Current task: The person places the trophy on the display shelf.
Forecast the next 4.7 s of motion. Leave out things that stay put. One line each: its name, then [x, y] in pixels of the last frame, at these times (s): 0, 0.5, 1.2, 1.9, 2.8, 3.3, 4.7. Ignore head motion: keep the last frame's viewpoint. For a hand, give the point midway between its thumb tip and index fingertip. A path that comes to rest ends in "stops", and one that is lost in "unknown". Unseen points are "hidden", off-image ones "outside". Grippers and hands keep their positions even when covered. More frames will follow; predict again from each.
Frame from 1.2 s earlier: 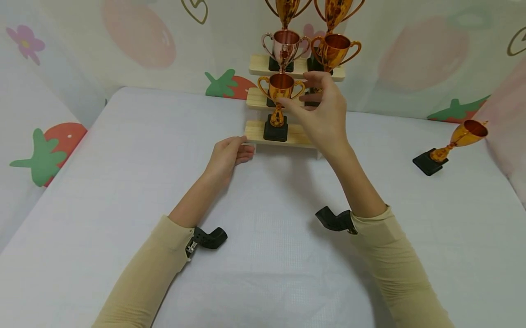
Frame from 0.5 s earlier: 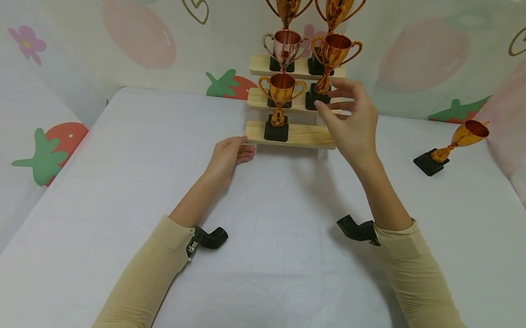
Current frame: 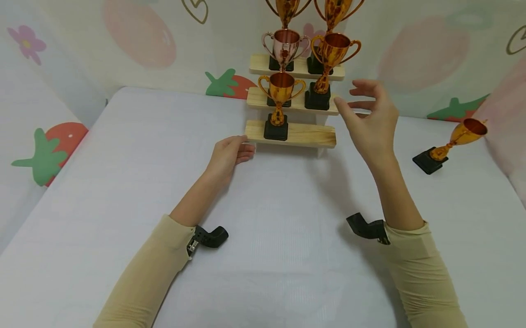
right hand: [336, 96] [372, 89] [416, 90] [454, 93] [464, 108] [456, 114] [444, 122]

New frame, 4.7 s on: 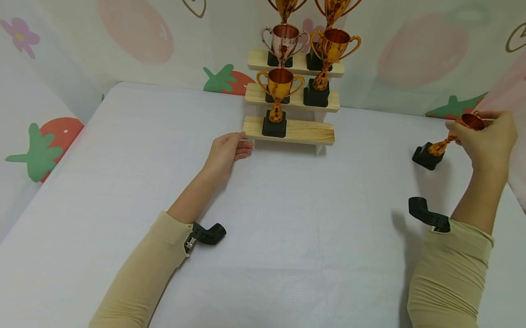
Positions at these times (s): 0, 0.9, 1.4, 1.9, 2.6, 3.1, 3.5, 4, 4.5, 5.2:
small gold trophy with black base: [450, 138] [438, 129] [422, 123] [401, 119] [383, 118] [376, 116] [374, 116] [367, 115] [353, 111] hidden
right hand: [443, 120] [429, 111] [416, 106] [399, 103] [379, 106] [371, 105] [370, 105] [365, 100] [350, 97] unknown

